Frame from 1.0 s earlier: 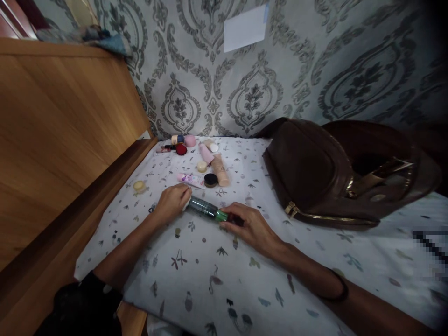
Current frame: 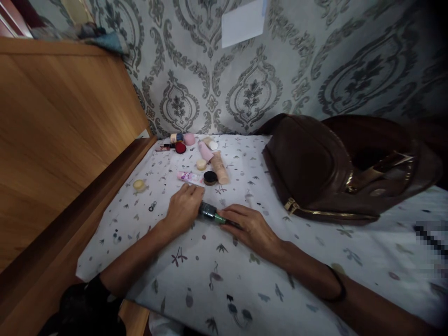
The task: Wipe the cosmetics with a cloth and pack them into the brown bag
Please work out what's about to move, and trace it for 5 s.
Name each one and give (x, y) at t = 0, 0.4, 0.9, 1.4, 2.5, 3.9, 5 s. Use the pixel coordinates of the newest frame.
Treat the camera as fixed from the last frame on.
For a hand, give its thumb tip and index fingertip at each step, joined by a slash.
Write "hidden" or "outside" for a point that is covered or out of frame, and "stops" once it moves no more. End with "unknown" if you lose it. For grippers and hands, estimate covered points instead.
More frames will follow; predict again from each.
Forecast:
green glass bottle: (206, 211) (197, 206) (205, 211) (203, 213) (200, 214) (196, 221) (202, 211)
small white cloth: (183, 199) (185, 198) (187, 197) hidden (172, 189) hidden hidden
left hand: (200, 194)/(203, 194) (218, 207)/(227, 209) (185, 195)/(192, 192) (191, 193)/(203, 185) (174, 189)/(183, 182) (214, 213)/(221, 212) (220, 208)/(226, 201)

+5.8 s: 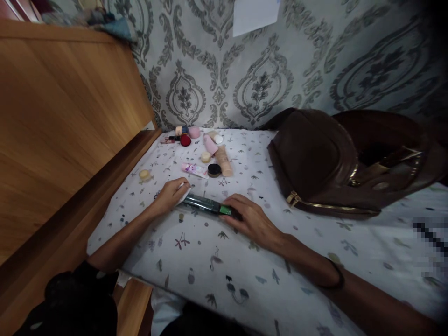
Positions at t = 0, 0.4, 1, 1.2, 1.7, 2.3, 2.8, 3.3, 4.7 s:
green glass bottle: (206, 204) (208, 210) (206, 206) (202, 195) (214, 196) (224, 187) (251, 198) (254, 222) hidden
small white cloth: (183, 195) (181, 197) (177, 200) (175, 190) (184, 191) (198, 187) (228, 220) hidden hidden
left hand: (189, 184)/(189, 192) (221, 196)/(222, 198) (188, 214)/(190, 199) (187, 187)/(188, 183) (199, 162)/(195, 183) (203, 154)/(208, 171) (233, 188)/(245, 205) (253, 199)/(246, 185) (335, 157)/(364, 156)
right hand: (222, 214)/(221, 211) (224, 216)/(219, 213) (222, 215)/(218, 205) (220, 206)/(219, 203) (236, 199)/(237, 212) (237, 202)/(239, 190) (242, 201)/(238, 188) (233, 208)/(236, 212) unknown

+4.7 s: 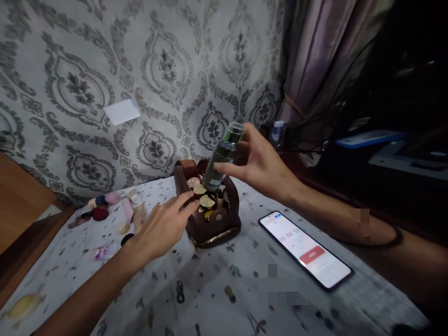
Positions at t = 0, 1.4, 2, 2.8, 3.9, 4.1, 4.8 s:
green glass bottle: (223, 157) (193, 188) (195, 186) (198, 183) hidden hidden hidden
left hand: (182, 212)/(199, 202) (184, 213)/(201, 203) (182, 216)/(202, 200) (176, 219)/(189, 203) (170, 233)/(183, 220) (170, 235)/(183, 222) (170, 238)/(182, 226)
right hand: (212, 166)/(225, 145) (198, 194)/(187, 189) (198, 196)/(194, 190) (204, 205)/(205, 211) (198, 187)/(191, 187) (198, 187)/(190, 187) (195, 190)/(188, 183)

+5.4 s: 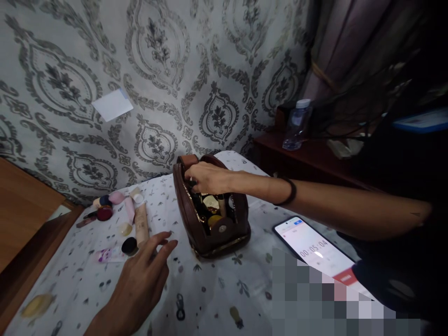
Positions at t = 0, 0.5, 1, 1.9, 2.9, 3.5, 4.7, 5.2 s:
pale pink tube with silver cap: (130, 208) (130, 208) (130, 208) (130, 208) (133, 211) (123, 241) (118, 308) (105, 332)
left hand: (161, 259)/(176, 243) (159, 263)/(174, 247) (157, 266)/(173, 251) (113, 265)/(125, 251) (124, 213)/(134, 205) (96, 254)/(106, 245) (97, 292)/(103, 298) (98, 290)/(102, 297)
right hand: (196, 189)/(188, 186) (196, 189)/(192, 185) (195, 188)/(190, 188) (152, 247)/(152, 255) (132, 264)/(135, 262) (126, 266)/(133, 254) (123, 325)/(104, 311) outside/(98, 326)

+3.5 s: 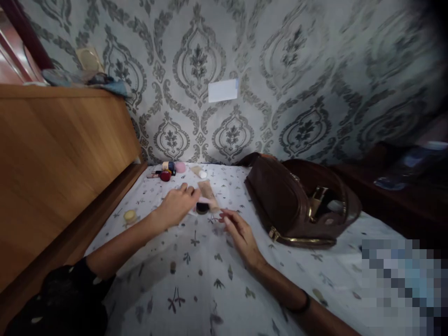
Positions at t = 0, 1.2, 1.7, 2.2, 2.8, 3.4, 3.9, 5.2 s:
small white cloth: hidden hidden (181, 244) (185, 225) (187, 229) (186, 231) (193, 225) (219, 254)
pale pink tube with silver cap: (205, 201) (200, 248) (197, 258) (207, 242) (209, 247) (208, 251) (211, 251) (192, 252)
left hand: (188, 201)/(194, 197) (188, 228)/(186, 235) (195, 226)/(189, 234) (190, 219)/(196, 216) (196, 232)/(198, 218) (191, 229)/(196, 226) (200, 231)/(196, 210) (220, 261)/(222, 242)
right hand: (223, 219)/(218, 213) (211, 261)/(198, 243) (210, 265)/(197, 250) (214, 252)/(208, 236) (214, 258)/(206, 241) (212, 260)/(206, 244) (212, 255)/(207, 238) (218, 262)/(216, 254)

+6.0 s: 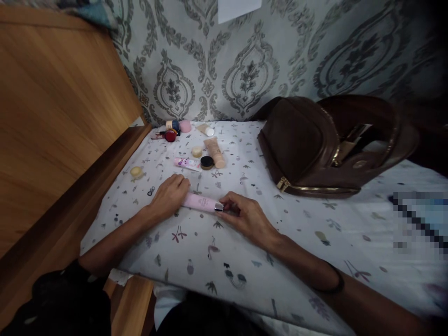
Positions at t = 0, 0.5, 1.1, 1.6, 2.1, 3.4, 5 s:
pale pink tube with silver cap: (200, 203) (201, 204) (200, 201) (201, 199) (205, 194) (215, 192) (238, 171)
left hand: (190, 187)/(188, 193) (191, 191)/(188, 197) (223, 210)/(225, 196) (186, 197)/(186, 189) (198, 179)/(199, 175) (220, 189)/(214, 186) unknown
right hand: (217, 212)/(219, 208) (219, 213)/(220, 210) (224, 206)/(223, 207) (221, 207)/(222, 206) (225, 207)/(223, 203) (229, 196)/(230, 202) (237, 195)/(241, 180)

